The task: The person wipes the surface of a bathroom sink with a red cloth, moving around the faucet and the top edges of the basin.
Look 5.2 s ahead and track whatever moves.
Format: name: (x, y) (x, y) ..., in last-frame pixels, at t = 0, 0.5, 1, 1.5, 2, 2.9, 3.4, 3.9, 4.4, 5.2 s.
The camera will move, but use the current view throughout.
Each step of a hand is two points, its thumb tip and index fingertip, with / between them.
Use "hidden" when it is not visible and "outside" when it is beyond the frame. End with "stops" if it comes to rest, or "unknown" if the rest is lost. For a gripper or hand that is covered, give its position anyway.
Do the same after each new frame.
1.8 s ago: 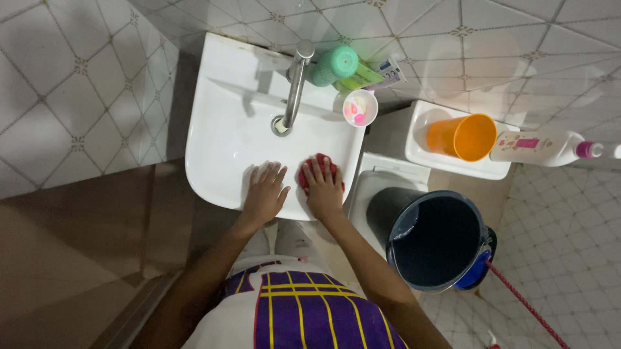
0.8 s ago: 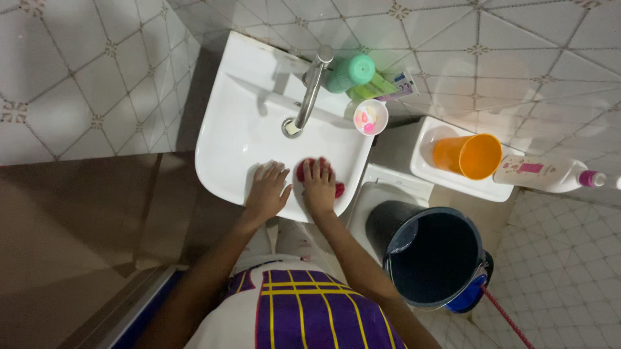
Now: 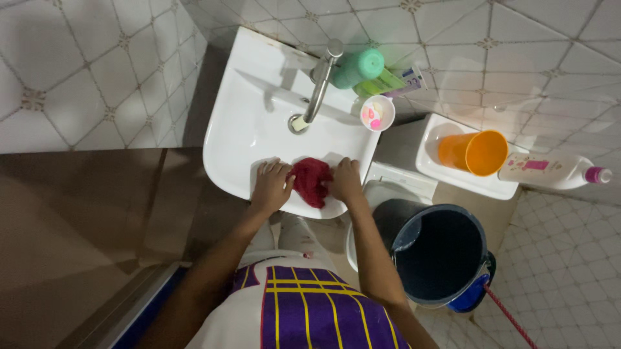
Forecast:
red cloth: (311, 180) (314, 163) (314, 161) (304, 162) (311, 169) (325, 167) (313, 169) (305, 166) (315, 163) (302, 164)
left hand: (293, 177)/(291, 168) (277, 168)/(275, 157) (276, 171)/(276, 164) (278, 172)/(277, 166) (277, 171)/(277, 165) (277, 171)/(275, 168) (277, 171)/(275, 168) (276, 170)/(273, 168) (276, 170)/(274, 167) (276, 169)/(276, 163)
right hand: (322, 185)/(332, 176) (321, 141)/(327, 136) (298, 131)/(296, 125) (313, 134)/(303, 133) (339, 143)/(328, 156) (351, 168)/(351, 164) (339, 161)/(339, 150) (320, 173)/(328, 154) (340, 149)/(344, 127) (328, 163)/(328, 146)

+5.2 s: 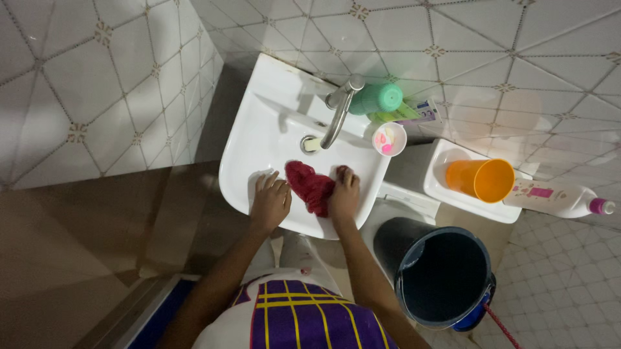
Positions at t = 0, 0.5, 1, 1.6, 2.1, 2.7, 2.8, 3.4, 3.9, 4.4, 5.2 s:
red cloth: (311, 187) (303, 186) (300, 184) (312, 176) (310, 161) (316, 176) (317, 176) (320, 183) (317, 189) (324, 188) (322, 193)
small cream soap bar: (313, 144) (313, 144) (313, 144) (285, 138) (267, 133) (286, 139) (289, 140) (307, 146) stops
right hand: (338, 187)/(338, 171) (323, 158)/(325, 144) (321, 156)/(325, 141) (297, 147)/(294, 128) (274, 143)/(270, 122) (343, 165)/(348, 147) (351, 172)/(350, 150) (356, 177)/(361, 166) (337, 204)/(346, 181) (355, 192)/(372, 172) (341, 211)/(371, 193)

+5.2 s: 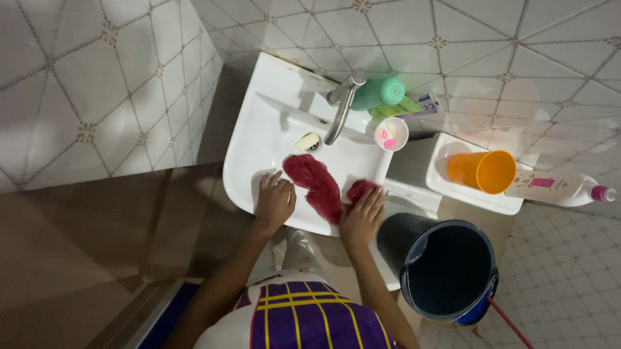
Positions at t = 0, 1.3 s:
right hand: (343, 208)/(372, 189) (350, 204)/(355, 199)

